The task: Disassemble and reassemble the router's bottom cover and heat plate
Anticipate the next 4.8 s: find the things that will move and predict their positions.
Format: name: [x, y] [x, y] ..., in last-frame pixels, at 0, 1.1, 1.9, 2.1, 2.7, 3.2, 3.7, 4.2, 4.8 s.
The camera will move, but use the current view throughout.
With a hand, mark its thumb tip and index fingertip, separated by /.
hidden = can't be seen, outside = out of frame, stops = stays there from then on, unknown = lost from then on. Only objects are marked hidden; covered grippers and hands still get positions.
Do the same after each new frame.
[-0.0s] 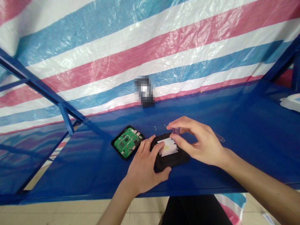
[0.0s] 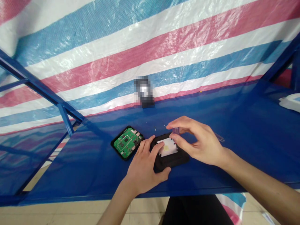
right hand: [173, 136]/[168, 128] [173, 133]/[168, 124] [171, 139]/[162, 134] [170, 138]/[162, 128] [172, 136]/[167, 130] [170, 138]/[168, 131] [175, 131]/[166, 125] [172, 136]/[170, 131] [175, 132]/[167, 125]

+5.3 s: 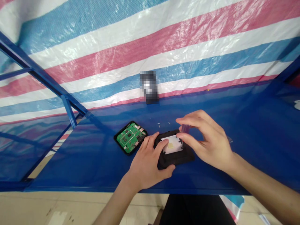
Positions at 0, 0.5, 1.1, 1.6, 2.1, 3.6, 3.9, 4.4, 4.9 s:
screwdriver with clear purple handle and red collar: [184, 131] [185, 132] [185, 130] [185, 129] [188, 125] [163, 136] [162, 136] stops
black router bottom cover: [175, 153] [175, 153] [174, 153] [175, 153] [176, 153] [181, 159] stops
left hand: [168, 165]/[167, 142] [168, 165]/[167, 142] [169, 165]/[167, 142] [170, 165]/[167, 142] [172, 166]/[167, 142] [181, 178]/[171, 141] stops
right hand: [179, 133]/[175, 123] [184, 127]/[176, 117] [181, 131]/[176, 118] [181, 127]/[176, 115] [186, 123]/[184, 106] [162, 138]/[153, 128] [160, 138]/[155, 134] [160, 139]/[152, 135] [162, 141]/[156, 131]

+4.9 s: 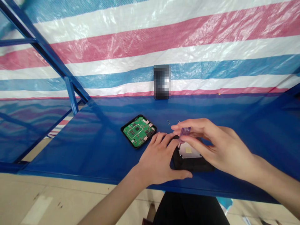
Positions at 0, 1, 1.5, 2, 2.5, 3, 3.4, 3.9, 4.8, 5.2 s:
screwdriver with clear purple handle and red collar: [183, 134] [185, 141] [184, 134] [186, 136] [187, 135] [187, 135] [193, 135] [215, 128] stops
left hand: [192, 176]/[181, 143] [193, 176]/[182, 143] [193, 176]/[180, 144] [193, 177]/[180, 145] [192, 177]/[179, 149] stops
right hand: [183, 137]/[177, 127] [181, 142]/[179, 137] [183, 132]/[175, 120] [187, 133]/[181, 123] [186, 133]/[184, 127] [186, 136]/[184, 126] [197, 134]/[197, 121] [219, 126]/[225, 113] [215, 125]/[218, 113] [215, 126]/[218, 114]

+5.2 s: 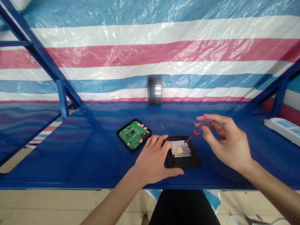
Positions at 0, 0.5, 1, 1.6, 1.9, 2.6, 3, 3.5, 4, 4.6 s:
screwdriver with clear purple handle and red collar: [199, 129] [205, 141] [204, 141] [205, 140] [204, 141] [206, 138] [212, 130] [210, 140] [213, 139] [213, 139]
left hand: [184, 174]/[172, 151] [184, 174]/[171, 150] [184, 174]/[172, 151] [184, 174]/[171, 151] [184, 174]/[171, 151] [184, 173]/[171, 151] [184, 174]/[171, 151] [184, 173]/[171, 151] [179, 174]/[171, 149] [178, 172]/[170, 143]
right hand: [201, 127]/[202, 117] [207, 140]/[208, 127] [207, 140]/[207, 128] [207, 141]/[208, 127] [206, 141]/[205, 130] [209, 139]/[208, 124] [213, 130]/[222, 124] [208, 143]/[206, 138] [184, 155]/[175, 136] [186, 154]/[178, 137]

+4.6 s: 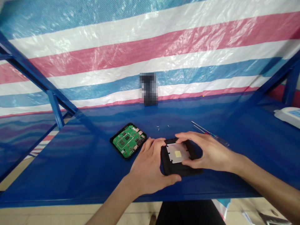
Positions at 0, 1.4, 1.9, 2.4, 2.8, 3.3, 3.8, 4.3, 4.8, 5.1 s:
silver heat plate with yellow pad: [178, 153] [178, 153] [178, 153] [178, 153] [178, 153] [178, 153] [181, 141] [181, 111] [182, 119] [174, 122]
left hand: [177, 179]/[167, 147] [177, 179]/[168, 145] [176, 179]/[167, 145] [176, 178]/[167, 145] [175, 176]/[168, 145] [173, 175]/[169, 146] [170, 170]/[162, 136] [185, 113]/[175, 104] [186, 123]/[175, 111] [174, 127]/[176, 112]
right hand: [185, 158]/[175, 140] [185, 149]/[187, 148] [186, 157]/[190, 158] [183, 146]/[183, 145] [184, 142]/[179, 143] [179, 162]/[175, 146] [180, 152]/[181, 138] [186, 119]/[179, 115] [181, 131]/[178, 118] [187, 120]/[183, 119]

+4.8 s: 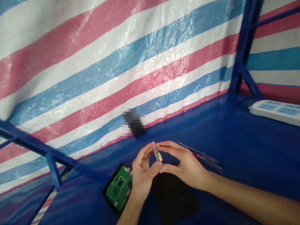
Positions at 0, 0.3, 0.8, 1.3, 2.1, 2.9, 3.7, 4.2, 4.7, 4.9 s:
silver heat plate with yellow pad: [157, 153] [156, 156] [159, 153] [157, 150] [164, 159] [162, 152] [166, 156] [171, 134] [183, 121] [184, 119]
black router bottom cover: [175, 198] [175, 198] [175, 198] [175, 198] [175, 198] [175, 198] [175, 198] [175, 198] [171, 178] [179, 173]
left hand: [159, 158]/[153, 145] [157, 160]/[153, 145] [158, 159]/[155, 146] [158, 158]/[151, 144] [167, 162]/[162, 150] [158, 158]/[155, 146] [161, 172]/[155, 150] [159, 216]/[154, 169] [155, 188]/[147, 149] [164, 183]/[153, 142]
right hand: [156, 169]/[154, 153] [162, 152]/[160, 152] [161, 148]/[164, 151] [162, 144]/[166, 147] [161, 149]/[164, 152] [163, 147]/[162, 140] [168, 164]/[161, 152] [170, 142]/[169, 131] [177, 124]/[176, 119] [178, 123]/[177, 118]

